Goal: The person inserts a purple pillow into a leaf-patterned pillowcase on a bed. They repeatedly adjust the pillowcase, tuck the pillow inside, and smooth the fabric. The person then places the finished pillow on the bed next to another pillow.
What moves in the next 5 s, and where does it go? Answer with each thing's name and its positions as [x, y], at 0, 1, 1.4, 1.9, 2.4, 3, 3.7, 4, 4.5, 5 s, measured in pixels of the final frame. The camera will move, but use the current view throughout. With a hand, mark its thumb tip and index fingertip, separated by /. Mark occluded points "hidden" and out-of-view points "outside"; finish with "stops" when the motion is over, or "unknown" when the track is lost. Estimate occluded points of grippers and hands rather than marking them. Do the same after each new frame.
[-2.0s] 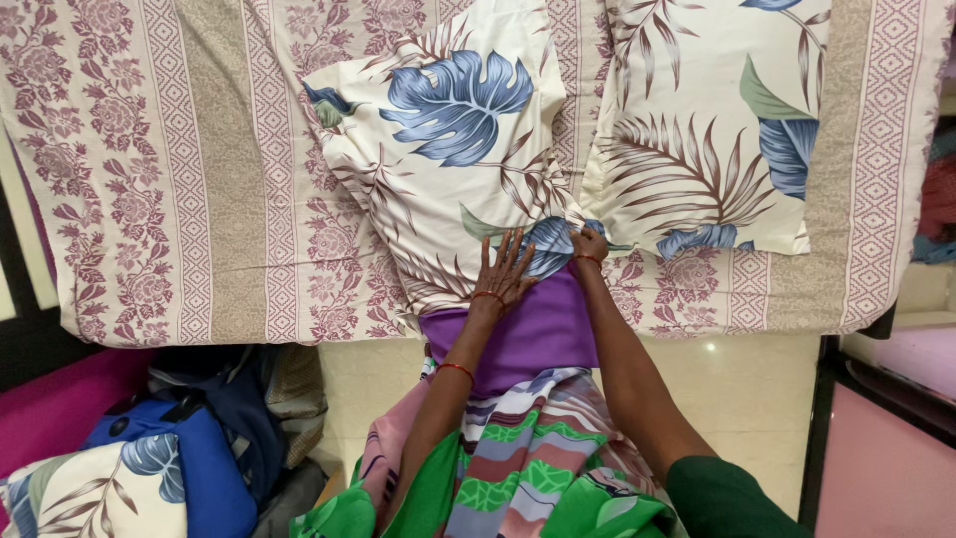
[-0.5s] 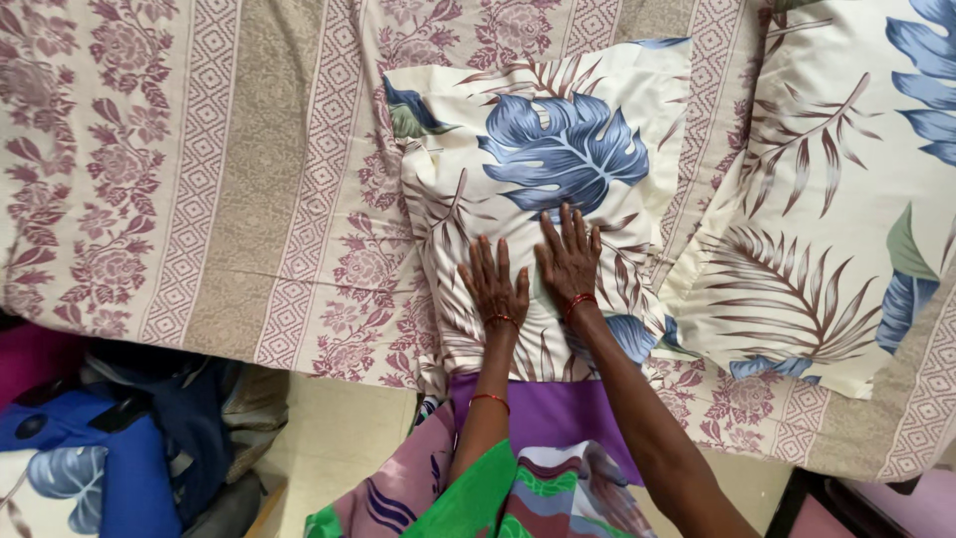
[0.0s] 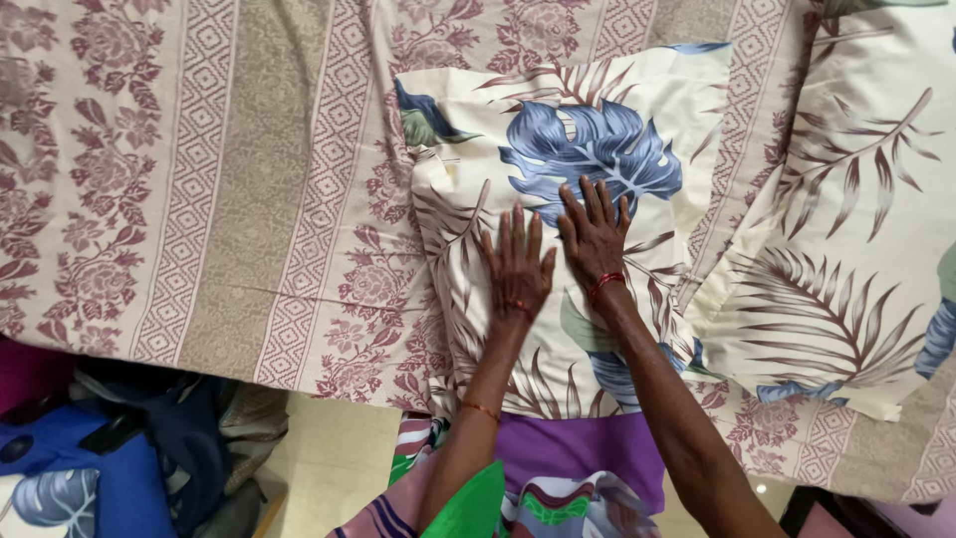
leaf-patterned pillowcase: [556, 224] [553, 241] [562, 221] [556, 223] [556, 220] [553, 249] [563, 268] [553, 252] [568, 253] [568, 252]
purple pillow: [568, 445] [568, 445] [568, 445] [568, 445] [568, 445] [553, 415] [555, 407] [555, 407] [555, 407] [564, 434]
left hand: [552, 250]/[534, 214] [416, 116]/[404, 111] [425, 70]/[401, 33] [446, 152]/[413, 113] [493, 262]/[462, 234] [520, 380]/[506, 352] [551, 371]/[551, 367] [544, 391]/[543, 389] [473, 361]/[468, 341] [487, 387]/[474, 365]
right hand: [569, 213]/[576, 181] [700, 98]/[710, 87] [735, 67]/[773, 53] [678, 115]/[712, 90] [654, 252]/[671, 235] [610, 375]/[628, 355] [584, 374]/[585, 372] [651, 353]/[648, 349] [549, 389]/[540, 380] [635, 368]/[653, 350]

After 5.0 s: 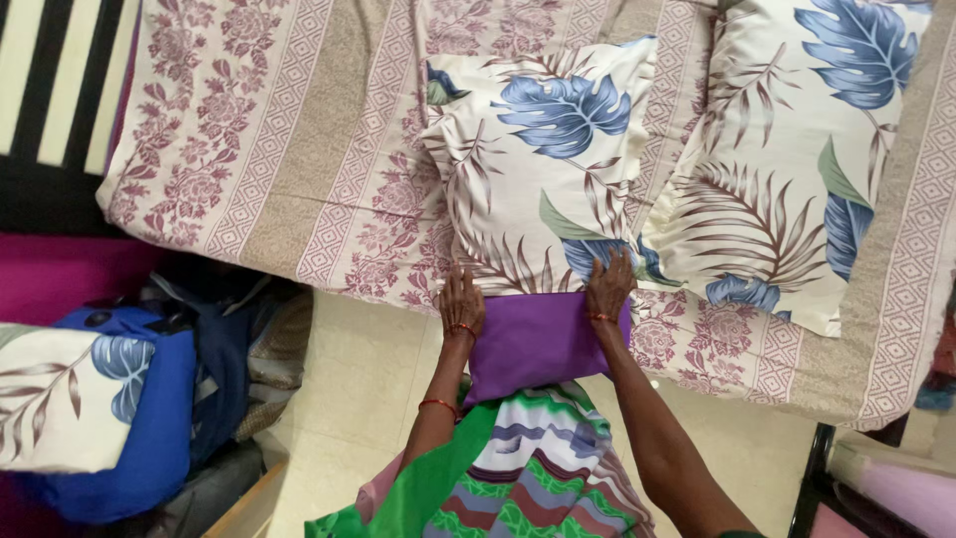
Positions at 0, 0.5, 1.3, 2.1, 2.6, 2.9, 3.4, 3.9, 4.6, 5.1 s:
leaf-patterned pillowcase: [541, 164] [539, 169] [696, 65] [527, 157] [530, 170] [527, 163] [521, 166] [547, 183] [543, 196] [560, 196]
purple pillow: [541, 336] [545, 342] [686, 319] [583, 317] [603, 323] [603, 323] [603, 323] [603, 323] [586, 275] [561, 215]
left hand: [478, 286]/[468, 266] [479, 280]/[452, 275] [563, 247]/[551, 228] [547, 290]/[524, 248] [502, 327]/[514, 312] [552, 321]/[536, 299] [618, 293]/[625, 280] [590, 304]/[601, 289] [460, 162]/[455, 173] [495, 107]/[476, 122]
right hand: [593, 258]/[607, 246] [599, 250]/[611, 266] [669, 180]/[683, 164] [606, 243]/[603, 225] [583, 307]/[578, 292] [594, 310]/[588, 285] [643, 249]/[647, 253] [643, 266]/[647, 272] [680, 160]/[646, 168] [635, 139]/[648, 142]

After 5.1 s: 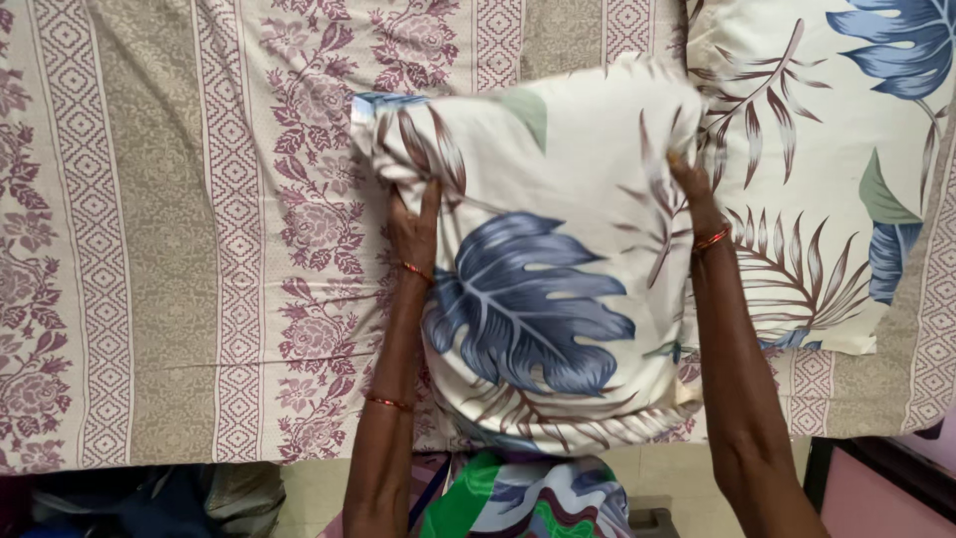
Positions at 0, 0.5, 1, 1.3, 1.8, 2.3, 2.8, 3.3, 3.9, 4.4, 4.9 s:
leaf-patterned pillowcase: [545, 262] [525, 179] [547, 225] [540, 237] [540, 194] [540, 217] [528, 224] [530, 236] [525, 246] [533, 244] [534, 241]
purple pillow: [568, 433] [524, 378] [536, 378] stops
left hand: [431, 185]/[411, 193] [458, 218]/[429, 190] [523, 347]/[488, 301] [584, 393]/[582, 340] [622, 364]/[617, 359] [541, 374]/[536, 335] [532, 367]/[533, 359] [430, 268]/[409, 277] [416, 295]/[392, 300] [413, 342]/[407, 340] [611, 317]/[602, 278]
right hand: [625, 156]/[639, 144] [572, 152]/[610, 120] [674, 243]/[673, 238] [639, 333]/[652, 309] [673, 300]/[673, 305] [541, 381]/[553, 344] [553, 372]/[550, 370] [528, 299]/[543, 268] [530, 294]/[543, 261] [531, 293]/[545, 261] [681, 277]/[671, 270]

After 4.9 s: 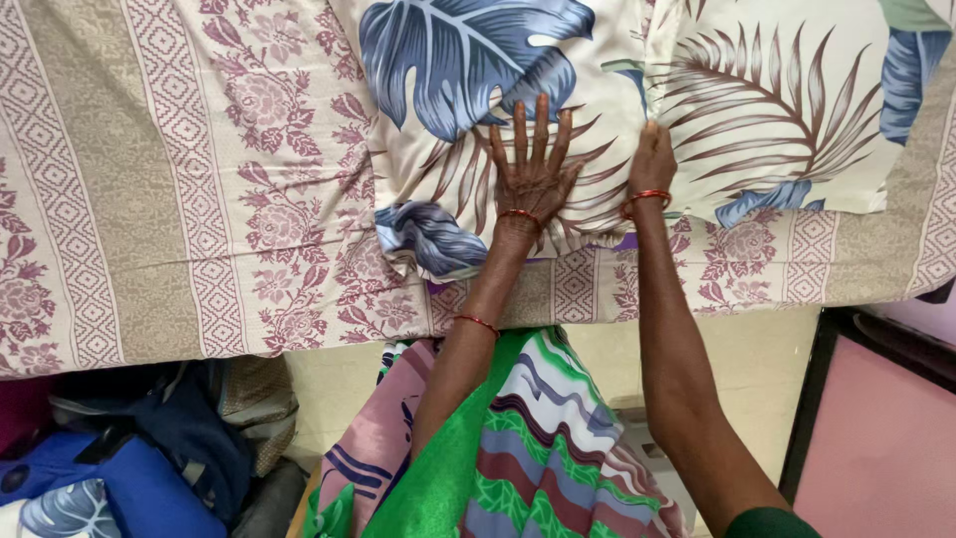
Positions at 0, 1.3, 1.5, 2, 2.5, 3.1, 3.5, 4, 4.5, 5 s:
leaf-patterned pillowcase: [500, 90] outside [491, 28] [496, 21] [487, 14] [496, 31] [493, 35] outside outside outside
purple pillow: [545, 256] [545, 256] [545, 256] [545, 256] [545, 256] [434, 262] [431, 280] [643, 180] [590, 177] [618, 186]
left hand: [583, 161]/[568, 110] [499, 49]/[473, 3] [498, 27]/outside [505, 39]/outside [508, 87]/[471, 36] [527, 217]/[491, 162] [510, 190]/[458, 163] [500, 149]/[469, 128] [481, 154]/[448, 135] [533, 57]/[538, 45]
right hand: [662, 120]/[654, 121] [553, 12]/outside [527, 19]/outside [536, 24]/outside [529, 23]/outside [612, 153]/[616, 144] [599, 159]/[581, 138] [479, 158]/[499, 142] [604, 154]/[606, 138] [614, 65]/[606, 47]

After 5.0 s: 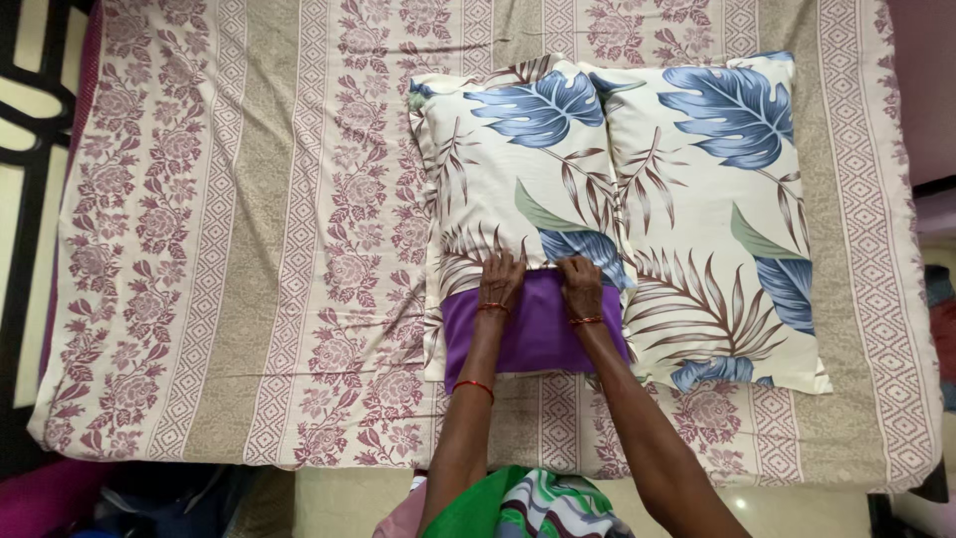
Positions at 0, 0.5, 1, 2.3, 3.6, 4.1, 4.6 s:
leaf-patterned pillowcase: [520, 182] [519, 189] [529, 197] [485, 246] [480, 247] [485, 259] [487, 311]
left hand: [514, 265]/[517, 258] [532, 310]/[530, 295] [557, 310]/[566, 303] [463, 231]/[439, 214] [476, 226]/[456, 201] [446, 332]/[425, 310] [504, 390]/[506, 374]
right hand: [568, 271]/[561, 260] [573, 291]/[577, 279] [605, 289]/[609, 287] [606, 240]/[586, 253] [508, 245]/[529, 222] [574, 334]/[587, 321] [519, 386]/[517, 374]

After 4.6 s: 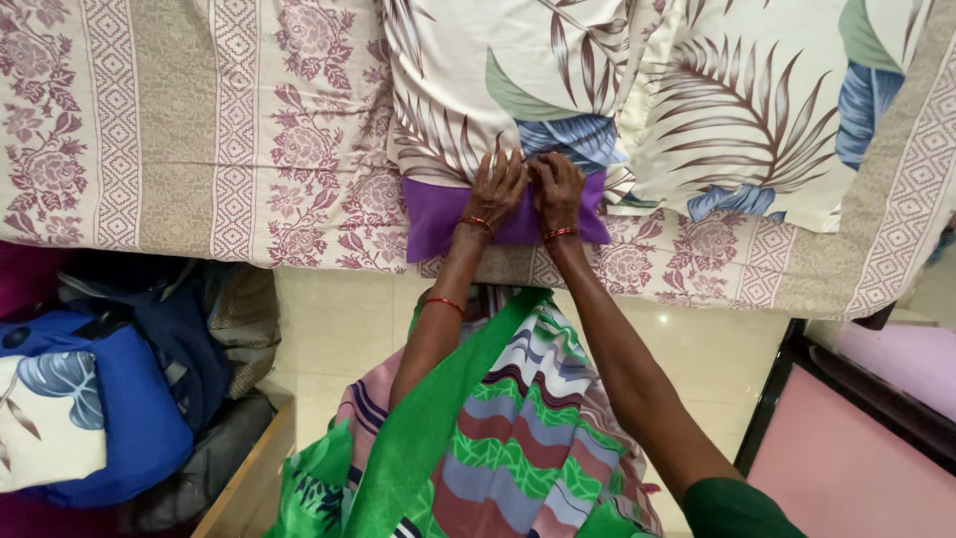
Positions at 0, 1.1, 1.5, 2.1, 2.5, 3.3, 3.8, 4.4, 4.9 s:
leaf-patterned pillowcase: [508, 75] [506, 106] [512, 98] [516, 26] [530, 8] outside [481, 6] [470, 15] [469, 34]
purple pillow: [508, 217] [508, 217] [508, 217] [519, 216] [546, 217] [647, 138] [589, 151] [550, 173] [550, 173]
left hand: [517, 178]/[521, 159] [457, 164]/[457, 155] [418, 193]/[416, 184] [455, 190]/[426, 164] [464, 181]/[430, 155] [488, 112]/[449, 98] [567, 160]/[525, 98] [452, 180]/[457, 174] [531, 161]/[535, 140]
right hand: [535, 174]/[536, 159] [560, 179]/[563, 160] [486, 180]/[478, 177] [580, 171]/[619, 137] [608, 173]/[617, 153] [526, 150]/[526, 87] [515, 206]/[512, 189] [574, 104]/[560, 101] [564, 130]/[560, 120]

